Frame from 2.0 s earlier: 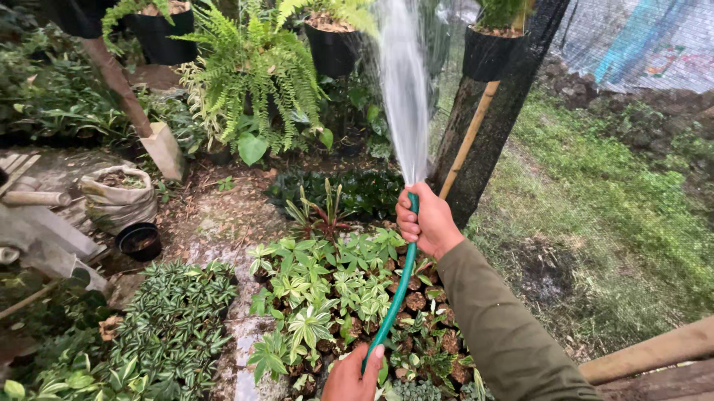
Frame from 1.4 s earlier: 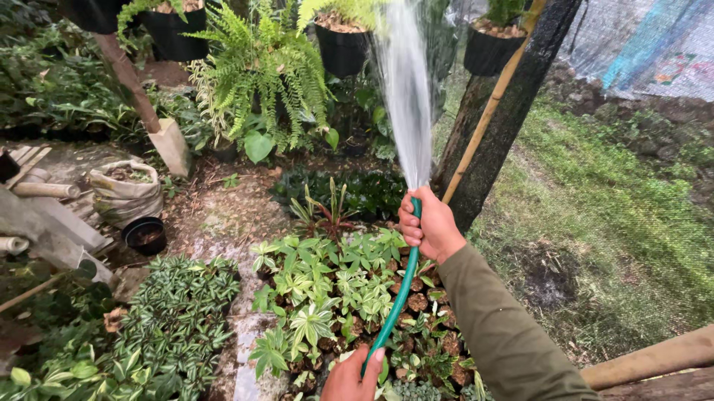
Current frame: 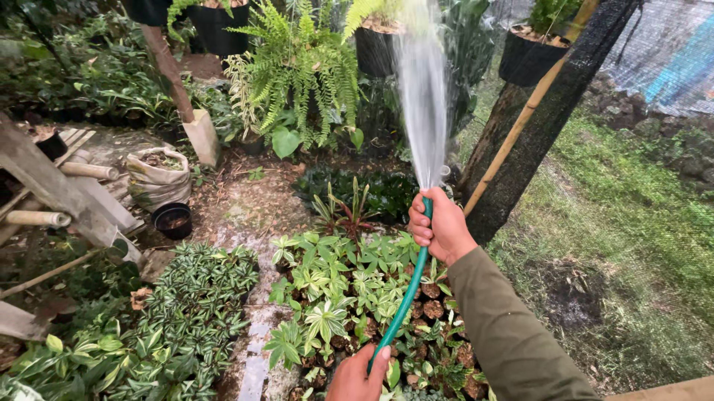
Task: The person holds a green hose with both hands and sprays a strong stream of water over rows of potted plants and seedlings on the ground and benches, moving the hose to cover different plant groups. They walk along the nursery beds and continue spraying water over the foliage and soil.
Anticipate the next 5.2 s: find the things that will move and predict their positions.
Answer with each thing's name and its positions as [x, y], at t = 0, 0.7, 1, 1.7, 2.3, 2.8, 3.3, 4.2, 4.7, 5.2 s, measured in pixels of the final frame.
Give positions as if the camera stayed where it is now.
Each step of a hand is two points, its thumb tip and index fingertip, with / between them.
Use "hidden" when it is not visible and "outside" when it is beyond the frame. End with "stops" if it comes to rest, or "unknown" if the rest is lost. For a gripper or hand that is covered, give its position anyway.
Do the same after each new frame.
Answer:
green garden hose: [412, 290] [395, 277] [394, 276] [393, 272] [381, 271] [383, 271] [384, 268] [385, 270] [379, 274] [376, 273]
left hand: [386, 351]/[380, 363] [375, 343]/[370, 359] [374, 344]/[370, 359] [374, 342]/[368, 359] [369, 343]/[364, 366] [370, 342]/[365, 363] [372, 340]/[366, 357] [374, 342]/[371, 360] [371, 347]/[372, 363] [369, 350]/[369, 367]
right hand: [424, 191]/[424, 209] [395, 176]/[397, 195] [393, 177]/[396, 196] [390, 177]/[392, 195] [362, 176]/[368, 195] [367, 178]/[371, 195] [368, 177]/[372, 195] [365, 179]/[370, 197] [352, 182]/[359, 200] [349, 181]/[355, 200]

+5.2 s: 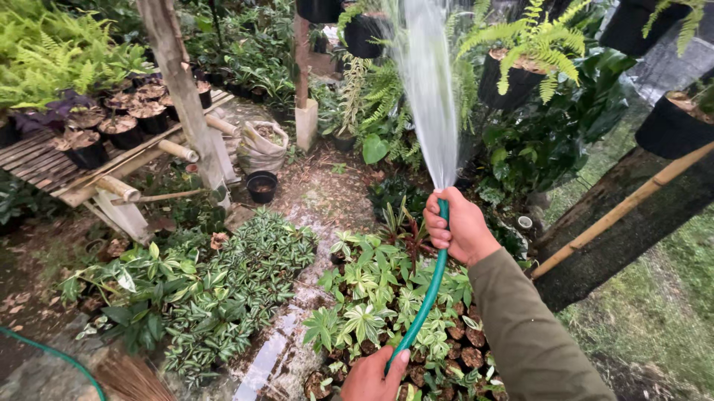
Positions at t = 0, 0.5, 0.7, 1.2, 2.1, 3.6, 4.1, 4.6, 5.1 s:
green garden hose: [435, 284] [433, 282] [436, 279] [441, 285] [422, 285] [380, 278] [378, 279] [381, 279] [375, 289]
left hand: [403, 353]/[396, 370] [403, 349]/[395, 367] [407, 350]/[397, 367] [411, 356]/[399, 376] [396, 355]/[388, 369] [352, 347]/[343, 366] [352, 345]/[343, 368] [355, 347]/[350, 358] unknown
right hand: [438, 192]/[439, 210] [438, 188]/[439, 207] [440, 187]/[441, 206] [444, 191]/[444, 210] [422, 184]/[424, 206] [379, 186]/[379, 206] [375, 187]/[375, 207] [379, 193]/[378, 212] [375, 213]/[374, 230]

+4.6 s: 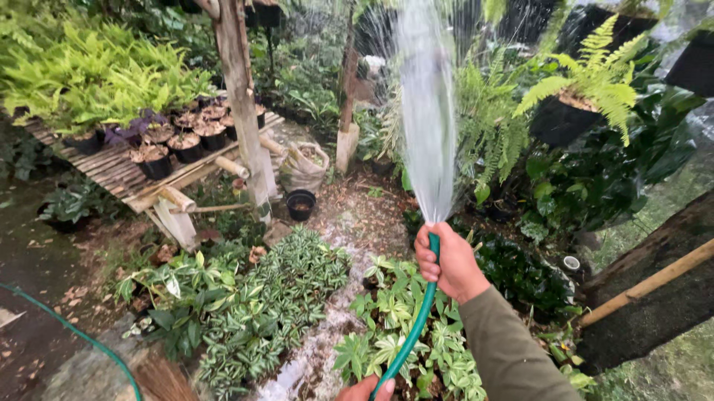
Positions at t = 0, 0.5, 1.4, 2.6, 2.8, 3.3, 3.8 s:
green garden hose: [424, 312] [419, 323] [411, 326] [401, 325] [403, 323] [405, 337] [413, 336]
right hand: [431, 225]/[428, 244] [423, 244]/[421, 261] [415, 237]/[414, 254] [411, 236]/[409, 253] [411, 235]/[409, 252] [423, 250]/[419, 267] [432, 248]/[428, 266]

